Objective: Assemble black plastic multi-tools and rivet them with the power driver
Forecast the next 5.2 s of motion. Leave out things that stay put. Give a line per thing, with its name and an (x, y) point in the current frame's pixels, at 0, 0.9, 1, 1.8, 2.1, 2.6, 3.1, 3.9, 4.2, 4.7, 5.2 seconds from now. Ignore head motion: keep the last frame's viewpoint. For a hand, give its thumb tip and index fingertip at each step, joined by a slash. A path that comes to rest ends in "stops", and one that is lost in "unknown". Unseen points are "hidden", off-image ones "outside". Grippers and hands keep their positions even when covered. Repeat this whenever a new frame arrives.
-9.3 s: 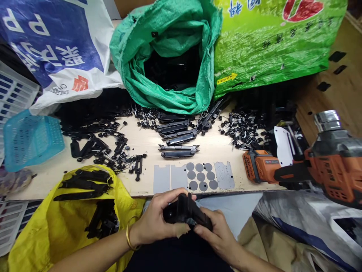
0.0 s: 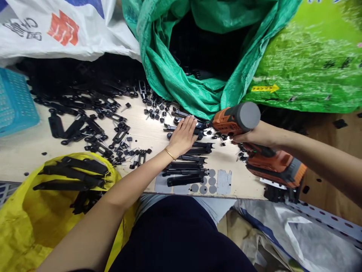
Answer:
orange and grey power driver: (257, 138) (318, 206) (322, 211) (324, 216) stops
bunch of black multi-tools: hidden hidden hidden hidden (198, 147) (197, 140) (226, 224) (235, 199) (229, 202) (220, 206) (226, 199)
left hand: (197, 136)/(197, 120) (203, 140)/(202, 139) (203, 140)/(202, 139) (200, 142)/(202, 139) (198, 142)/(200, 137) (191, 148)/(192, 136) (249, 254)/(236, 228) (226, 208)/(231, 182) (231, 217)/(234, 194) (221, 221)/(225, 198) (209, 201)/(226, 186)

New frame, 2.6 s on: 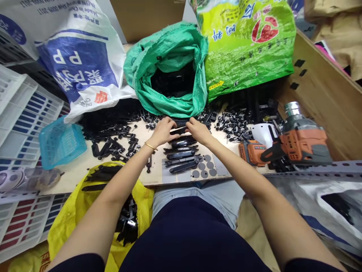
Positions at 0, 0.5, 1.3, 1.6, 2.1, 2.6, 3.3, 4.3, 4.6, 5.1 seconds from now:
bunch of black multi-tools: (180, 128) (203, 165) (215, 156) (211, 160) (213, 172) (214, 164) (187, 147) (183, 165) (188, 156) (181, 157)
left hand: (178, 135)/(176, 127) (217, 173)/(214, 169) (213, 168)/(208, 145) (217, 171)/(215, 154) (216, 183)/(216, 166) (202, 171)/(209, 153) (187, 139)/(186, 128) (189, 165)/(183, 158) (192, 167)/(184, 148) (187, 163)/(177, 147)
right hand: (187, 129)/(186, 129) (216, 155)/(214, 149) (220, 141)/(221, 154) (221, 151)/(221, 156) (224, 163)/(224, 173) (217, 154)/(223, 168) (200, 149)/(200, 148) (197, 149)/(196, 147) (196, 152)/(194, 148) (203, 148)/(201, 145)

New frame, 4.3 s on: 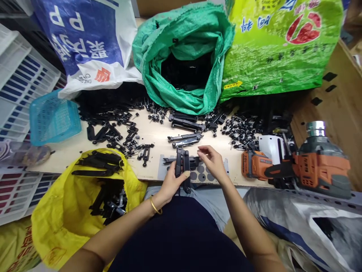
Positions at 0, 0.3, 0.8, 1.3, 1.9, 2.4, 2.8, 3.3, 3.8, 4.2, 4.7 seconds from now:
bunch of black multi-tools: (183, 168) (190, 159) (183, 158) (191, 193) (212, 165) (206, 168) (209, 166) (201, 168) (183, 181) (169, 163) (170, 163)
black plastic multi-tool: hidden hidden hidden hidden hidden hidden hidden (188, 127) (184, 123) (178, 115) (187, 117)
left hand: (190, 170)/(184, 159) (192, 171)/(187, 150) (188, 166)/(179, 147) (199, 195)/(203, 188) (203, 180)/(206, 155) (203, 182)/(204, 154) (201, 182)/(202, 155) (202, 180)/(203, 153) (188, 181)/(187, 174) (174, 163)/(172, 158) (175, 162)/(171, 157)
right hand: (200, 153)/(199, 150) (199, 157)/(197, 151) (208, 154)/(206, 150) (205, 184)/(213, 182) (218, 154)/(216, 167) (219, 162)/(215, 165) (215, 156)/(215, 168) (210, 163)/(211, 167) (195, 129)/(197, 127) (188, 119)/(186, 120) (190, 121)/(193, 122)

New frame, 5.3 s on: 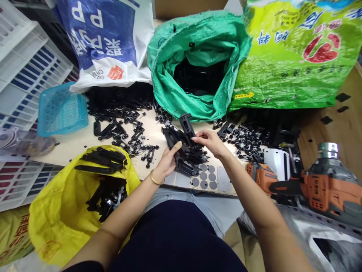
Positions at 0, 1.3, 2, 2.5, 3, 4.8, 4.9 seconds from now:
bunch of black multi-tools: (173, 144) (142, 178) (145, 169) (171, 178) (175, 159) hidden hidden
black plastic multi-tool: (189, 132) (153, 179) hidden hidden hidden hidden hidden
pile of black multi-tools: (191, 160) (191, 160) (191, 160) (191, 160) (191, 152) hidden hidden
left hand: (181, 143)/(182, 144) (144, 181)/(147, 172) (152, 173)/(152, 168) (171, 166)/(173, 170) (177, 154)/(176, 154) (143, 209)/(127, 220) (140, 192)/(127, 204)
right hand: (191, 139)/(195, 139) (164, 197)/(168, 196) (155, 200)/(163, 195) (186, 136)/(190, 135) (190, 151)/(194, 145) (205, 146)/(206, 140) (213, 140)/(217, 134)

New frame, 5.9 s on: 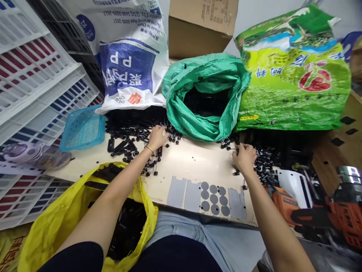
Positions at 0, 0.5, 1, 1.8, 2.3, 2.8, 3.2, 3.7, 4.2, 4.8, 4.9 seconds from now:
handful of black plastic housings: hidden hidden hidden (200, 102) (241, 137) (239, 148) (231, 152) stops
black plastic housing: hidden hidden hidden hidden hidden (203, 166) (202, 168) (210, 178) (209, 182) stops
small black plastic insert: hidden hidden hidden hidden hidden hidden (186, 166) (192, 175) (191, 177) stops
left hand: (167, 133)/(165, 127) (165, 125)/(157, 114) (164, 125)/(157, 114) (164, 125)/(157, 114) (165, 126)/(156, 115) (160, 121)/(159, 118) (190, 168)/(188, 161) (192, 179)/(191, 172) (193, 179)/(192, 176) stops
right hand: (234, 151)/(235, 147) (195, 105)/(193, 96) (192, 99)/(187, 95) (202, 109)/(205, 96) (235, 142)/(246, 137) (240, 153)/(247, 146) (206, 174)/(206, 168) (214, 187)/(217, 178) (214, 188)/(215, 181) (218, 187)/(215, 190) (212, 185)/(211, 181)

